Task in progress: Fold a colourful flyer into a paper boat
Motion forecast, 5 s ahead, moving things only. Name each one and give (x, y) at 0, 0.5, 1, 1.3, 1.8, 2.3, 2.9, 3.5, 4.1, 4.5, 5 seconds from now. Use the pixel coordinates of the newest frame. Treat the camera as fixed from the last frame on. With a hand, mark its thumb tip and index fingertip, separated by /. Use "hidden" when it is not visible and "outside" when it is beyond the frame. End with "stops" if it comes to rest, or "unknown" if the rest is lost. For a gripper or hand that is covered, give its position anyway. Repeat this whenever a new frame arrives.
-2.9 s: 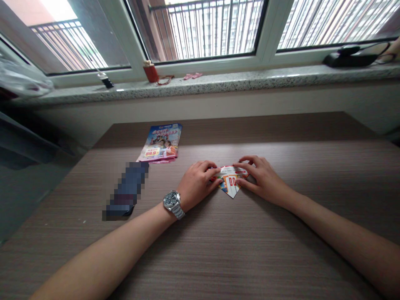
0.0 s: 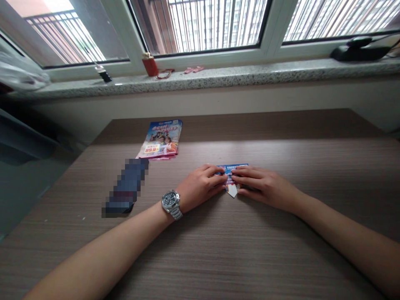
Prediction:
left hand: (225, 187)/(229, 180) (226, 186)/(230, 179) (226, 185)/(230, 181) (226, 185)/(231, 182) (225, 186)/(231, 174) (226, 189)/(231, 175) (228, 191)/(231, 177) (228, 190)/(232, 176) (226, 190)/(237, 182) (225, 190)/(234, 182) (230, 193)/(236, 174)
right hand: (242, 191)/(231, 181) (242, 191)/(230, 181) (239, 190)/(229, 173) (238, 190)/(229, 174) (238, 191)/(228, 174) (238, 191)/(228, 175) (245, 189)/(236, 177) (243, 187)/(236, 181) (243, 186)/(236, 178) (255, 180)/(248, 177) (241, 188)/(235, 170)

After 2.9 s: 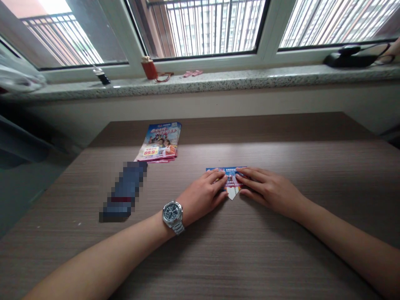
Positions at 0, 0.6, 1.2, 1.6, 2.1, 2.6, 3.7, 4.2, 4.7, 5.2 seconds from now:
left hand: (228, 194)/(231, 179) (228, 193)/(232, 178) (226, 193)/(237, 185) (225, 193)/(234, 184) (231, 196)/(236, 177) (231, 198)/(235, 177) (222, 188)/(221, 172) (234, 199)/(231, 174) (230, 196)/(229, 174) (232, 195)/(233, 173)
right hand: (245, 191)/(236, 179) (243, 189)/(236, 183) (243, 189)/(236, 180) (255, 182)/(248, 179) (241, 190)/(235, 173) (238, 191)/(230, 171) (238, 194)/(230, 171) (238, 194)/(230, 171) (248, 187)/(246, 163) (233, 192)/(229, 169)

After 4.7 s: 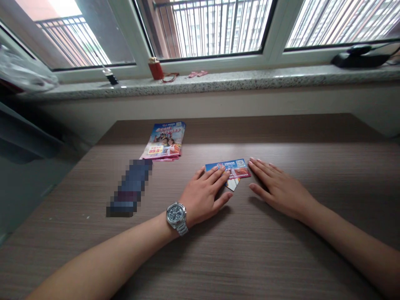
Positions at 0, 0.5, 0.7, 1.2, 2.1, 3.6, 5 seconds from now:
partly folded colourful flyer: (230, 173) (232, 174) (232, 174) (232, 174) (235, 172) (229, 173) (237, 184)
left hand: (233, 195)/(232, 173) (235, 194)/(237, 173) (234, 194)/(236, 173) (228, 194)/(231, 174) (230, 192)/(230, 172) (225, 189)/(228, 178) (224, 188)/(225, 186)
right hand: (251, 186)/(249, 163) (237, 191)/(232, 168) (236, 193)/(232, 168) (236, 194)/(232, 168) (241, 193)/(235, 168) (245, 190)/(236, 177) (251, 185)/(242, 170)

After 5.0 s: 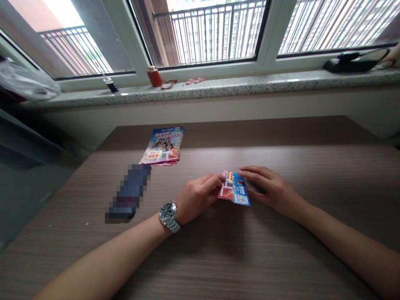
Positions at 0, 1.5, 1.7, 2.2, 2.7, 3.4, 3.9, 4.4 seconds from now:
left hand: (221, 193)/(222, 190) (224, 195)/(231, 183) (225, 194)/(231, 182) (221, 185)/(223, 169) (220, 185)/(220, 172) (221, 186)/(221, 175) (222, 186)/(225, 179) (226, 192)/(229, 183)
right hand: (248, 189)/(239, 174) (246, 183)/(238, 174) (246, 182)/(240, 170) (243, 185)/(237, 172) (243, 185)/(239, 172) (243, 186)/(240, 173) (242, 189)/(236, 181) (242, 195)/(237, 190)

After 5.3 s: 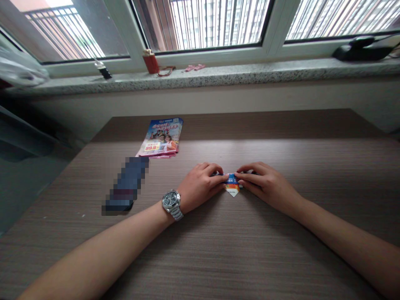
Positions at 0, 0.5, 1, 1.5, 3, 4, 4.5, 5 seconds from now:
partly folded colourful flyer: (233, 183) (233, 183) (232, 184) (233, 186) (231, 191) (229, 184) (230, 183) (230, 187)
left hand: (227, 186)/(230, 179) (226, 185)/(229, 177) (224, 180)/(224, 178) (227, 182)/(228, 181) (232, 183)/(230, 186) (224, 175)/(222, 179) (223, 177)/(221, 180) (226, 181)/(223, 183)
right hand: (242, 183)/(234, 178) (241, 181)/(237, 176) (242, 183)/(239, 179) (241, 183)/(240, 184) (236, 186)/(235, 187) (246, 177)/(237, 177) (245, 178)/(244, 182) (243, 180)/(241, 182)

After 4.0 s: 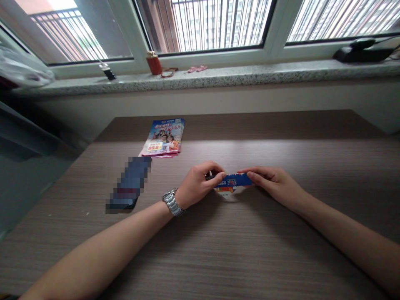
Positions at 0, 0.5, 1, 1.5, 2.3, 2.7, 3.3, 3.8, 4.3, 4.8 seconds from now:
partly folded colourful flyer: (231, 183) (232, 183) (232, 186) (232, 195) (232, 193) (234, 189) (234, 191) (237, 185) (240, 182) (242, 179)
left hand: (226, 175)/(224, 178) (225, 176)/(223, 179) (228, 180)/(226, 183) (234, 186)/(231, 189) (232, 186)/(229, 188) (233, 182)/(230, 185) (234, 184)/(230, 187) (230, 180)/(226, 184) (227, 176)/(222, 181) (225, 173)/(220, 178)
right hand: (248, 176)/(239, 176) (247, 177)/(246, 182) (246, 179)/(243, 182) (241, 185)/(240, 190) (249, 177)/(244, 189) (245, 182)/(241, 186) (241, 185)/(238, 188) (246, 178)/(244, 183) (249, 174)/(246, 178) (250, 171)/(248, 176)

